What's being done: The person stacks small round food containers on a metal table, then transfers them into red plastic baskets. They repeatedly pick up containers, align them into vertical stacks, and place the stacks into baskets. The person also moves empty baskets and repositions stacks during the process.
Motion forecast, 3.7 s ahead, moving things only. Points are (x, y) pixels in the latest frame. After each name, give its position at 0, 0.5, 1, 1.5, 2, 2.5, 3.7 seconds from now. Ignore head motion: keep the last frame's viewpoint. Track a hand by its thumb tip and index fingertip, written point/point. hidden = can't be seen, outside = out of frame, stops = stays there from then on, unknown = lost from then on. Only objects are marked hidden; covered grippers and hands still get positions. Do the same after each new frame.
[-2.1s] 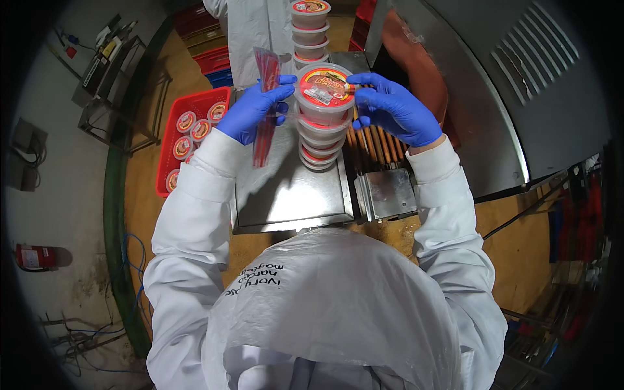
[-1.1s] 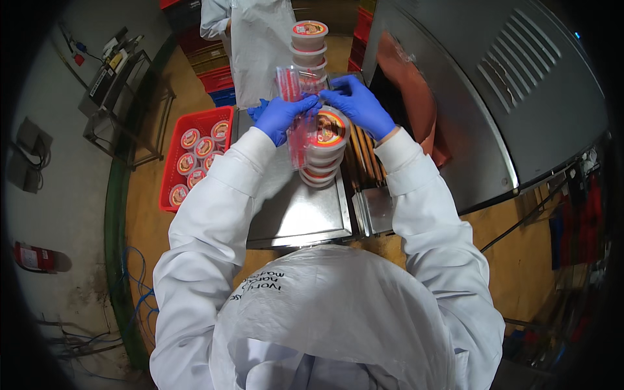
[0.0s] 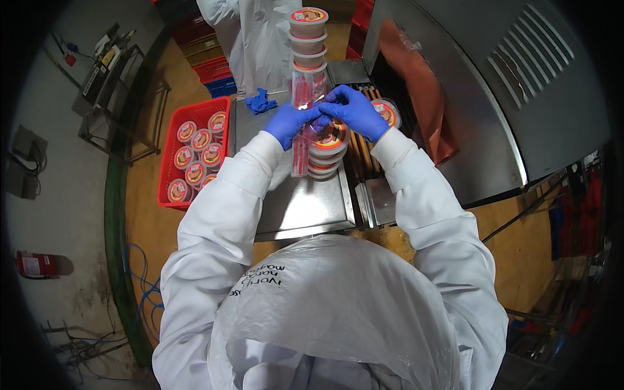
bundle of red and clear seal bands: (303, 122) (307, 97) (289, 129) (284, 155) (281, 142) (294, 157) (295, 164)
round lidded food tub: (327, 136) (323, 132) (361, 104) (401, 114) (401, 114) hidden hidden
round lidded food tub: (326, 159) (326, 159) (326, 159) (326, 142) (324, 136) (393, 109) hidden
round lidded food tub: (324, 169) (324, 169) (324, 169) (324, 169) (324, 169) (323, 152) (392, 98)
round lidded food tub: (323, 175) (323, 175) (323, 175) (323, 175) (323, 175) (323, 175) (322, 157)
left hand: (318, 106)/(323, 108) (312, 109)/(309, 102) (301, 117)/(308, 112) (303, 146)/(306, 134) (288, 121)/(298, 124) (309, 148)/(312, 143) (310, 160)/(314, 155)
right hand: (322, 106)/(328, 99) (334, 115)/(336, 108) (362, 117)/(368, 103) (347, 148)/(346, 142) (329, 157)/(328, 138) (346, 137)/(340, 137) (339, 151)/(334, 151)

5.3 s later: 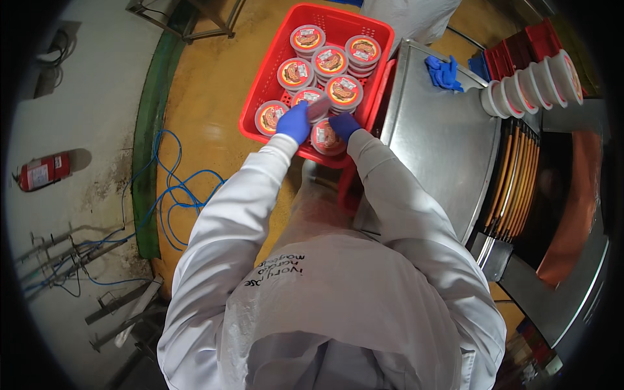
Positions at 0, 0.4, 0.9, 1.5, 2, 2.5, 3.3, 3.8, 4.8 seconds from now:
bundle of red and clear seal bands: (317, 109) (315, 114) (312, 120) (219, 113) (477, 67) (341, 99) (294, 117) (287, 133) (264, 104)
stack of lidded food tubs: (329, 137) (329, 137) (324, 146) (261, 126) (438, 107) (524, 110) (542, 138) stops
stack of lidded food tubs: (272, 118) (272, 118) (272, 118) (317, 116) (380, 118) (476, 123) (490, 139) (490, 139) hidden
stack of lidded food tubs: (307, 101) (307, 101) (307, 101) (307, 101) (307, 101) (309, 106) (314, 116) (456, 115) (467, 118)
stack of lidded food tubs: (294, 74) (294, 74) (294, 74) (294, 74) (294, 74) (294, 74) (294, 74) (296, 93) (306, 111)
left hand: (307, 119)/(303, 111) (326, 104)/(324, 101) (312, 139)/(301, 131) (235, 115)/(239, 110) (431, 58)/(462, 33) (547, 105)/(551, 99) (293, 98)/(298, 100) (295, 107)/(297, 111) (278, 94)/(277, 98)
right hand: (325, 132)/(327, 130) (341, 126)/(346, 127) (324, 132)/(324, 142) (289, 135)/(287, 129) (400, 122)/(394, 107) (480, 140)/(469, 135) (320, 137)/(324, 127) (452, 141)/(444, 127) (347, 139)/(348, 132)

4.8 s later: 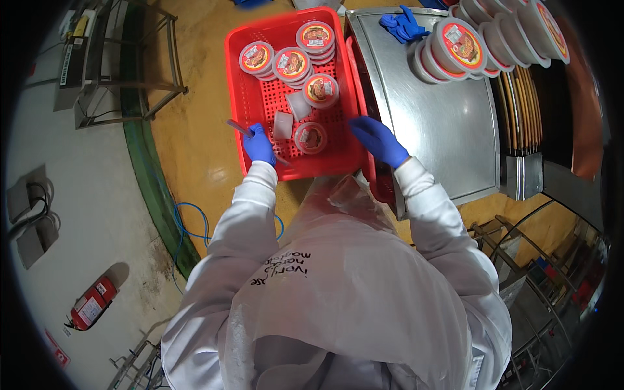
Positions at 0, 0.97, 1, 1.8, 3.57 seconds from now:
bundle of red and clear seal bands: (255, 139) (310, 104) (310, 105) (319, 98) (298, 74)
stack of lidded food tubs: (296, 123) (314, 82) (316, 82) (316, 81) (328, 99)
stack of lidded food tubs: (320, 91) (320, 91) (320, 91) (320, 91) (324, 124)
left hand: (262, 123)/(263, 127) (308, 106)/(308, 94) (307, 106)/(306, 95) (308, 96)/(311, 81) (305, 89)/(300, 78)
right hand: (351, 131)/(348, 123) (323, 128)/(317, 128) (323, 133)/(317, 133) (338, 214)/(338, 216) (330, 125)/(322, 123)

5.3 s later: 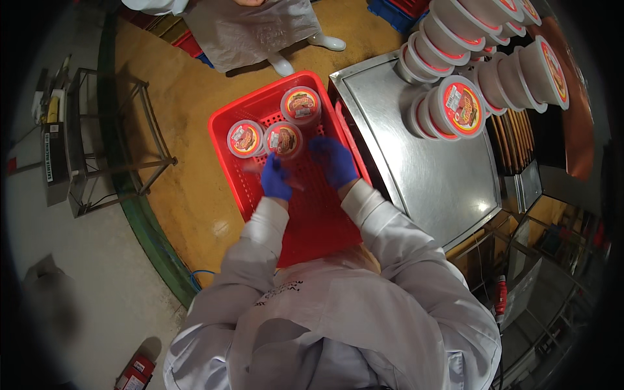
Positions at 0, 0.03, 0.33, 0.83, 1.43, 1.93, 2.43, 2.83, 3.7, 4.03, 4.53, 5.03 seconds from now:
bundle of red and clear seal bands: (280, 177) (280, 177) (278, 170) (277, 162) (288, 162) (270, 207) (315, 145) (307, 125) (193, 235) (196, 226) (309, 213) (315, 204)
red plastic basket: (291, 166) (291, 166) (291, 166) (291, 166) (291, 166) (291, 166) (291, 166) (291, 166) (207, 229) (224, 213) (226, 205) (226, 205)
stack of lidded food tubs: (283, 140) (283, 140) (287, 146) (505, 158) (504, 93) (504, 93) (504, 93) hidden hidden hidden hidden hidden
stack of lidded food tubs: (246, 138) (246, 138) (246, 138) (246, 132) (247, 135) (255, 134) (379, 34) hidden hidden hidden hidden hidden
stack of lidded food tubs: (300, 105) (300, 105) (300, 105) (300, 105) (305, 106) (329, 101) (372, 96) (382, 97) hidden hidden hidden hidden
left hand: (272, 148)/(276, 146) (272, 163)/(276, 163) (262, 160)/(267, 157) (260, 145)/(269, 143) (260, 148)/(267, 149) (254, 160)/(269, 160) (359, 53)/(372, 80) (312, 63)/(321, 62) (197, 245)/(192, 238) (199, 230)/(196, 231) (306, 216)/(304, 215) (319, 214)/(313, 211)
right hand: (326, 140)/(324, 130) (319, 150)/(317, 141) (298, 150)/(296, 143) (526, 178)/(494, 144) (313, 135)/(312, 130) (301, 137)/(307, 127) (371, 103)/(365, 84) (383, 104)/(381, 98) (336, 189)/(343, 174) (341, 181)/(349, 162) (328, 188)/(327, 176) (321, 196)/(321, 192)

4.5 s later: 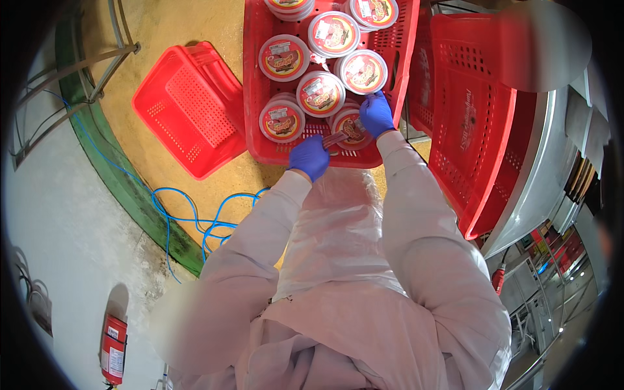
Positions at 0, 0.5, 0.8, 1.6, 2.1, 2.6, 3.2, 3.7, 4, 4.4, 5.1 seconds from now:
bundle of red and clear seal bands: (331, 140) (343, 127) (261, 155) (248, 164) hidden (350, 123) (286, 95) (278, 149) (330, 354) (577, 289) (289, 143)
stack of lidded food tubs: (350, 128) (354, 136) (280, 158) (288, 171) hidden hidden hidden hidden hidden hidden hidden
stack of lidded food tubs: (282, 119) (282, 119) (282, 119) (296, 123) (580, 168) (553, 136) hidden hidden hidden hidden hidden
stack of lidded food tubs: (321, 94) (321, 94) (321, 94) (321, 94) (321, 94) (321, 94) (332, 107) (438, 224) (555, 267) (571, 199) hidden
stack of lidded food tubs: (284, 58) (284, 58) (284, 58) (284, 58) (284, 58) (284, 58) (264, 45) (267, 89) (405, 237) hidden hidden
left hand: (326, 145)/(321, 143) (348, 147)/(335, 138) (279, 166)/(262, 145) (276, 191)/(263, 155) unknown
right hand: (364, 106)/(364, 88) (347, 115)/(346, 108) (333, 115)/(324, 112) (311, 123)/(312, 103) (571, 172)/(564, 139) (369, 132)/(361, 119) (346, 109)/(341, 101) (436, 216)/(426, 189) (539, 253)/(542, 232) (572, 193)/(572, 168) (371, 153)/(358, 137)

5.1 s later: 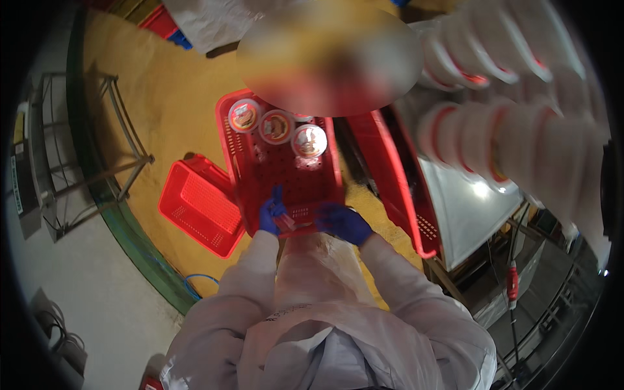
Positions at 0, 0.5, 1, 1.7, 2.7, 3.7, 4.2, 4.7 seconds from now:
bundle of red and clear seal bands: (284, 221) (289, 167) (251, 265) (536, 218) (275, 154) (494, 300) (552, 215) (492, 191)
stack of lidded food tubs: (309, 141) (311, 141) (407, 261) (510, 142) hidden hidden hidden hidden
stack of lidded food tubs: (276, 127) (272, 128) (277, 240) (596, 176) hidden hidden hidden hidden
stack of lidded food tubs: (244, 115) (244, 115) (244, 115) (244, 115) (245, 118) (579, 267) (601, 194) (594, 188)
stack of lidded food tubs: (298, 105) (298, 105) (298, 105) (298, 105) (296, 108) (550, 217) (567, 213) (567, 213)
left hand: (275, 199)/(278, 188) (279, 142)/(281, 146) (249, 223)/(258, 227) (577, 182)/(566, 173) (253, 129)/(262, 129) (542, 252)/(531, 247) (585, 192)/(575, 168) (503, 173)/(498, 169)
right hand: (332, 212)/(322, 205) (310, 154)/(311, 146) (389, 265)/(395, 234) (513, 146)/(503, 127) (310, 115)/(302, 110) (519, 204)/(511, 183) (549, 171)/(545, 165) (600, 169)/(589, 150)

